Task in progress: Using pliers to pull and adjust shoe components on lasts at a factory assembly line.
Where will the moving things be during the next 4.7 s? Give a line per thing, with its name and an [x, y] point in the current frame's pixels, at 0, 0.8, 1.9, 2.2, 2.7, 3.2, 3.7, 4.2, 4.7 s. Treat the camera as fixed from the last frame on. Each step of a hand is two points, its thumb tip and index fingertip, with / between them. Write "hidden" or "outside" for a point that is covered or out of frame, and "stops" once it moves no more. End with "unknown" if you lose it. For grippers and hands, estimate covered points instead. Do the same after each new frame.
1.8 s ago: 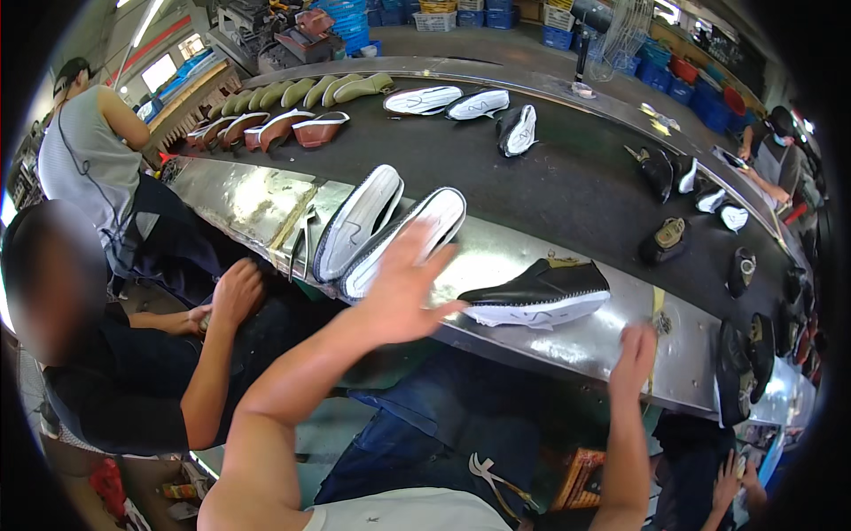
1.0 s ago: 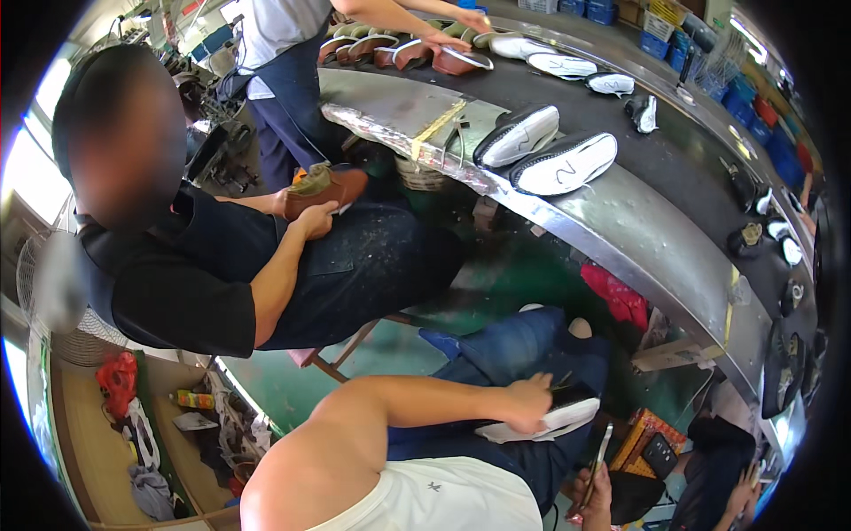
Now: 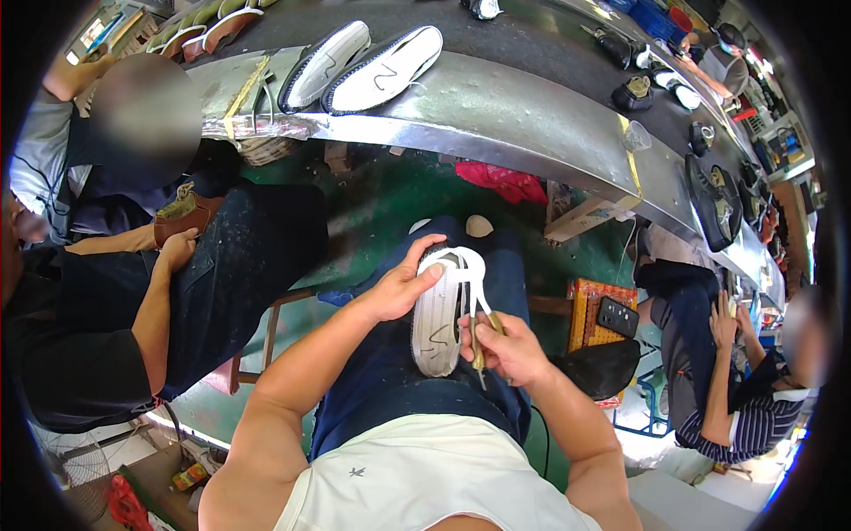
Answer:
black loafer with white underside on a last: [437, 312] [449, 313] [478, 353] [477, 344] [493, 317] [479, 326] stops
metal lasting pliers with yellowish handles: [477, 301] [483, 297] [528, 404] [530, 344] [573, 262] [516, 333] [496, 346] [502, 334] [520, 332]
left hand: [440, 273]/[445, 241] [448, 284]/[462, 248] [468, 401]/[481, 380] [464, 395]/[479, 368] [499, 313]/[496, 273] [460, 330]/[484, 316] [463, 362]/[464, 305] [462, 300]/[467, 301] [479, 330]/[498, 306]
right hand: [471, 333]/[460, 329] [481, 325]/[487, 311] [483, 388]/[512, 366] [485, 373]/[500, 345] [535, 295]/[555, 263] [493, 348]/[501, 322] [508, 368]/[509, 350] [515, 358]/[514, 341] [520, 356]/[520, 351]

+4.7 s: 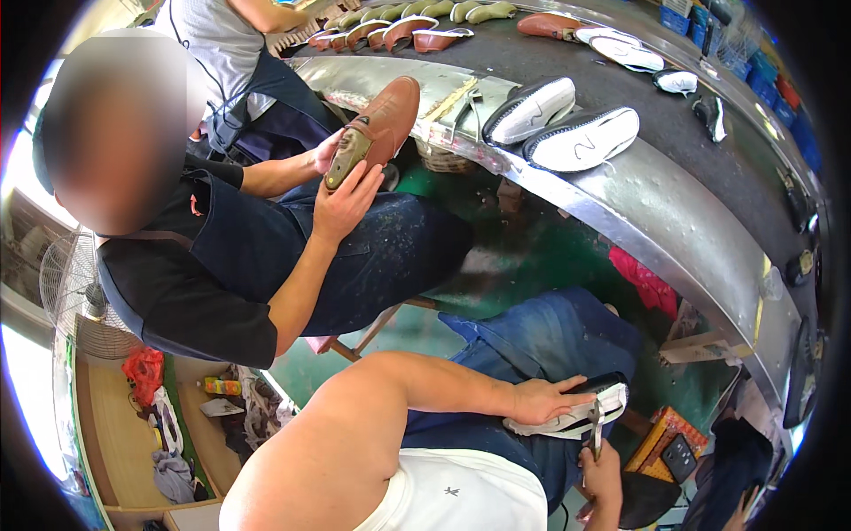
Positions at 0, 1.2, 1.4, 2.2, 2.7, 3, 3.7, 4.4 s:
metal lasting pliers with yellowish handles: [597, 431] [569, 421] [562, 431] [585, 436] [600, 439] [591, 420] [576, 423] [612, 394]
left hand: [565, 413]/[592, 399] [538, 420]/[553, 383] [525, 435]/[556, 385] [576, 392]/[578, 385] [575, 399]/[565, 396] [580, 364]/[582, 371] [587, 383]/[591, 371] [590, 397]/[581, 379]
right hand: [583, 453]/[586, 448] [561, 439]/[569, 434] [557, 449]/[564, 445] [573, 464]/[577, 460] [590, 464]/[596, 458] [588, 445]/[595, 446] [560, 438]/[552, 436] [619, 407]/[608, 422]

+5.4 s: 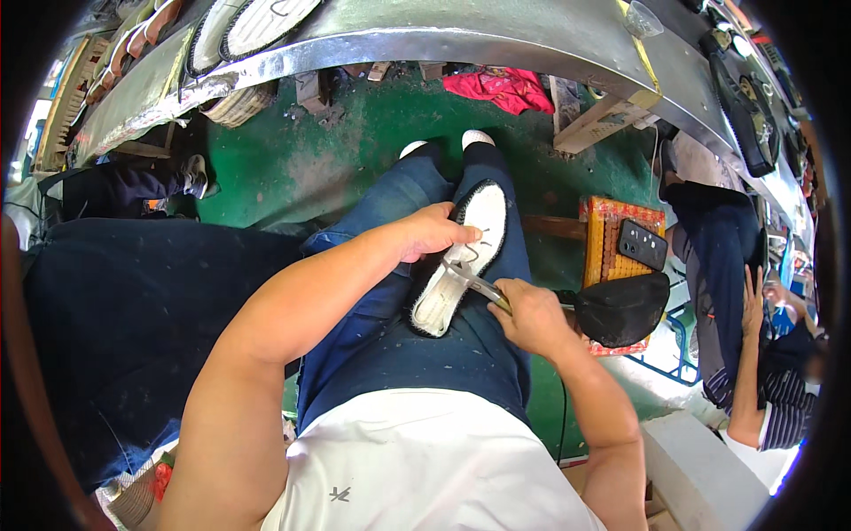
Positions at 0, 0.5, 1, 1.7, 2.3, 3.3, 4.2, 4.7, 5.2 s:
black loafer with white underside on a last: [457, 259] [476, 269] [484, 270] [460, 270] [415, 256] [381, 228] outside outside outside
black loafer with white underside on a last: [270, 21] [270, 21] [270, 21] [270, 21] [270, 21] [270, 21] outside [443, 257] [444, 245]
metal lasting pliers with yellowish handles: [479, 285] [482, 307] [489, 324] [476, 300] [478, 317] [489, 319] [489, 319] [471, 327] [513, 316]
left hand: [483, 237]/[470, 222] [474, 267]/[470, 218] [453, 305]/[449, 240] [437, 308]/[428, 230] [403, 196]/[454, 211] [356, 184]/[444, 190] [291, 23]/[272, 23] [418, 307]/[405, 243] [461, 199]/[456, 149]
right hand: [493, 308]/[501, 293] [502, 335]/[512, 328] [503, 351]/[499, 356] [482, 325]/[491, 325] [482, 345]/[500, 327] [481, 257]/[476, 219] outside [489, 350]/[503, 325] [520, 372]/[514, 341]

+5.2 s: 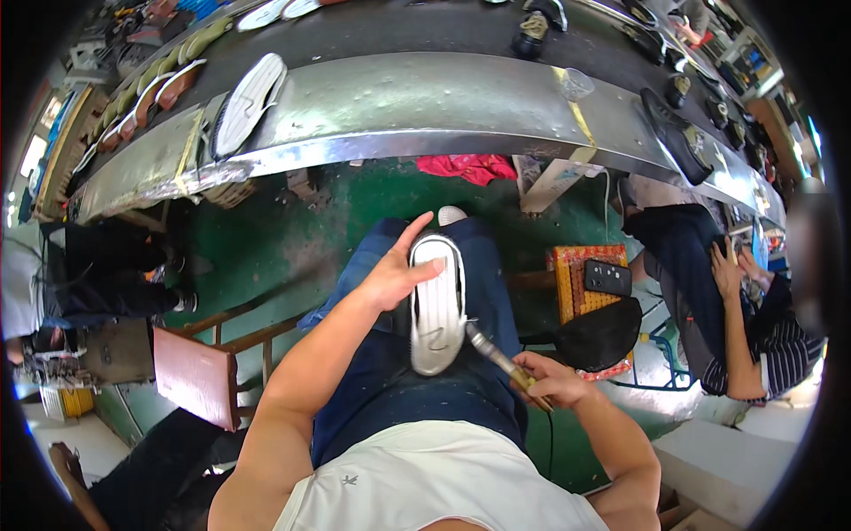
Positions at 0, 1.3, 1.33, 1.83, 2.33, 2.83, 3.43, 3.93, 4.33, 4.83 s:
black loafer with white underside on a last: [436, 304] [443, 304] [440, 303] [426, 273] [456, 338] [458, 351] [461, 335] [450, 298] [449, 260] [446, 321]
metal lasting pliers with yellowish handles: [503, 360] [490, 223] [481, 227] [483, 380] hidden hidden [463, 379] [463, 379] [454, 365] [506, 368]
left hand: [446, 265]/[437, 225] [441, 249]/[443, 239] [441, 249]/[444, 239] [422, 268]/[400, 215] [456, 354]/[461, 300] [443, 312]/[468, 325] [452, 266]/[472, 287] [442, 300]/[451, 261] [453, 286]/[430, 226] [430, 308]/[431, 305]
right hand: [515, 402]/[506, 378] [470, 255]/[465, 268] [469, 257]/[465, 268] [501, 376]/[504, 362] [475, 314]/[450, 322] [482, 333]/[459, 336] [466, 370]/[465, 298] [459, 326]/[468, 264] [469, 381]/[486, 343] [509, 398]/[515, 389]

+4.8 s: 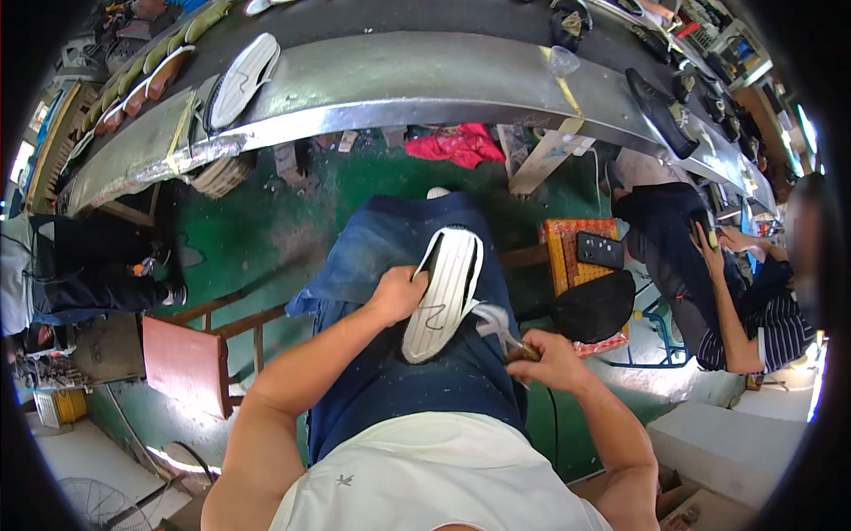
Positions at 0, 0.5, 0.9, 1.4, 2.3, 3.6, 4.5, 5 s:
metal lasting pliers with yellowish handles: [505, 335] [471, 314] [456, 330] [470, 292] [483, 299] [471, 316] [464, 315] [482, 285]
left hand: [425, 282]/[425, 280] [426, 335]/[421, 283] [409, 282]/[421, 282] [428, 297]/[428, 272] [428, 333]/[415, 279] [425, 292]/[435, 282] [439, 296]/[440, 256] [438, 297]/[453, 264]
right hand: [508, 369]/[514, 360] [494, 335]/[492, 317] [473, 354]/[479, 342] [489, 316]/[492, 296] [488, 319]/[493, 328] [483, 334]/[493, 328] [453, 321]/[451, 326] [485, 279]/[484, 298]

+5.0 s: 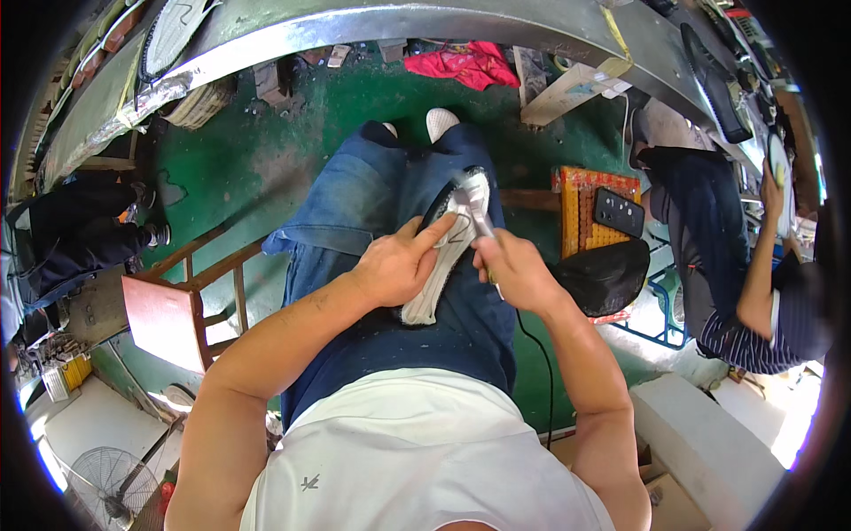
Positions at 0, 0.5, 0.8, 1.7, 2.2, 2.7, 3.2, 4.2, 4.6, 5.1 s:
black loafer with white underside on a last: [444, 247] [441, 246] [442, 248] [418, 237] [418, 228] [440, 209] [438, 223] [460, 190] [480, 186] [429, 255]
metal lasting pliers with yellowish handles: [481, 226] [469, 221] [467, 244] [476, 290] [449, 304] [465, 301] stops
left hand: [426, 252]/[446, 213] [429, 254]/[414, 208] [439, 264]/[415, 212] [383, 208]/[441, 224] [373, 190]/[440, 203] [400, 191]/[422, 173] [409, 178]/[427, 186] [428, 149]/[450, 158] [456, 150]/[472, 153] [389, 202]/[382, 159]
right hand: [484, 238]/[482, 256] [472, 247]/[484, 267] [467, 275]/[481, 276] [469, 307]/[491, 309] [460, 319]/[473, 299] [474, 185]/[439, 186] [447, 187]/[426, 203] [443, 213]/[456, 172] [462, 197]/[494, 174] [466, 199]/[432, 210]

